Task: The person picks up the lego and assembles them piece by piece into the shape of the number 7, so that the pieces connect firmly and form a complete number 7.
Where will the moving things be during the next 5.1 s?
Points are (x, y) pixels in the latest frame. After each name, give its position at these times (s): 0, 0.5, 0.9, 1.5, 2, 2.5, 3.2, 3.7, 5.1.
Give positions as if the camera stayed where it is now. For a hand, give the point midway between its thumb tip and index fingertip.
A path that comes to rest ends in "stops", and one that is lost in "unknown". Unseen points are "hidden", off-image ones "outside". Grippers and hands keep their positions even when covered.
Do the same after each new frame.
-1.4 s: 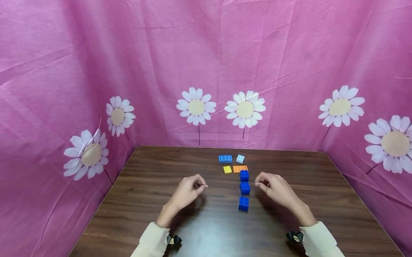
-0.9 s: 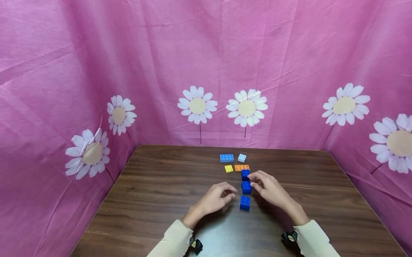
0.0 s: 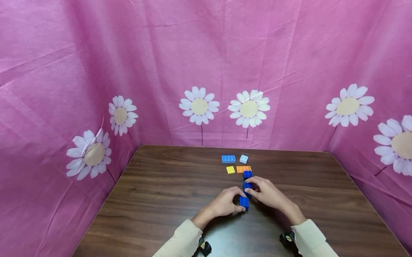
dark blue square brick: (244, 203) (235, 194) (231, 190) (230, 189) (230, 189) (230, 189) (231, 191) stops
dark blue square brick: (248, 188) (248, 189) (247, 188) (246, 184) (245, 181) (241, 179) (233, 179) (231, 182) (231, 185)
left hand: (250, 206) (242, 198) (238, 193) stops
right hand: (250, 189) (251, 191) (250, 191) (249, 186) (247, 183) (243, 180) (236, 181) (233, 186) (233, 189)

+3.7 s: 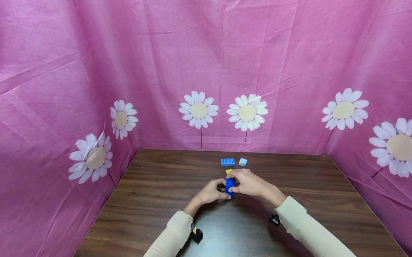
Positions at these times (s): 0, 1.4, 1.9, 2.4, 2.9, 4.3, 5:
right hand: (232, 188) (232, 191) (232, 190) (232, 189) (232, 190) (249, 177) (248, 181)

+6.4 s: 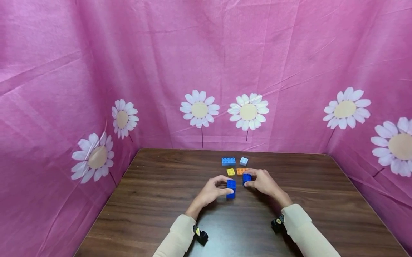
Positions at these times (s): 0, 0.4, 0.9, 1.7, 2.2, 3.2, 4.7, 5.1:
dark blue square brick: (247, 179) (247, 177) (244, 173) (237, 173) (232, 176) (231, 179) stops
right hand: (249, 180) (248, 177) (245, 174) (238, 176) (234, 179) (232, 181) stops

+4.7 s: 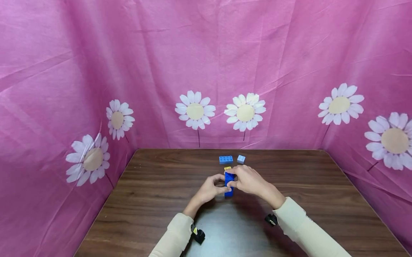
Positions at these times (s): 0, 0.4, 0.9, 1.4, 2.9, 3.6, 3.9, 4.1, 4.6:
dark blue square brick: (229, 194) (229, 194) (229, 194) (229, 192) (236, 194) stops
dark blue square brick: (229, 188) (229, 187) (230, 186) (230, 186) (236, 188) stops
dark blue square brick: (229, 178) (229, 178) (230, 178) (230, 177) (237, 177) stops
left hand: (235, 187) (234, 187) (235, 187) (233, 179) (242, 179) stops
right hand: (231, 179) (231, 180) (238, 177) (248, 167) (250, 175) (251, 169) (248, 165) (246, 164) (243, 167)

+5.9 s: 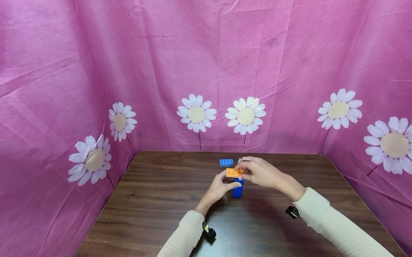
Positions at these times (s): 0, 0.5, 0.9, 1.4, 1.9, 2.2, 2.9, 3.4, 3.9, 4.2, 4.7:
left hand: (245, 179) (245, 180) (245, 180) (245, 180) (244, 179) (245, 179) (244, 179) (245, 179) (245, 181) (245, 182) (236, 185)

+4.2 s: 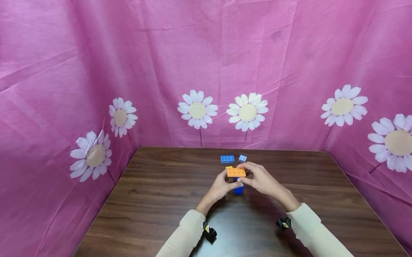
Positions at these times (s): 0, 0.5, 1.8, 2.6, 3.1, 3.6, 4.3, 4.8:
dark blue square brick: (238, 192) (244, 190) (259, 185) stops
dark blue square brick: (239, 187) (244, 184) (259, 179) stops
dark blue square brick: (239, 180) (244, 179) (260, 173) stops
orange rectangular brick: (236, 172) (242, 171) (258, 165) stops
yellow square brick: (229, 168) (229, 168) (229, 168) (229, 168) (228, 171) (231, 181) (225, 177) (223, 174)
light blue rectangular brick: (227, 159) (227, 159) (227, 159) (227, 159) (229, 160) (226, 168) stops
left hand: (246, 179) (237, 182) (223, 178) (223, 162) (231, 164) (229, 171) (227, 165) (226, 164)
right hand: (241, 176) (248, 173) (267, 166) (233, 178) (232, 180) (233, 187) (229, 180) (229, 176)

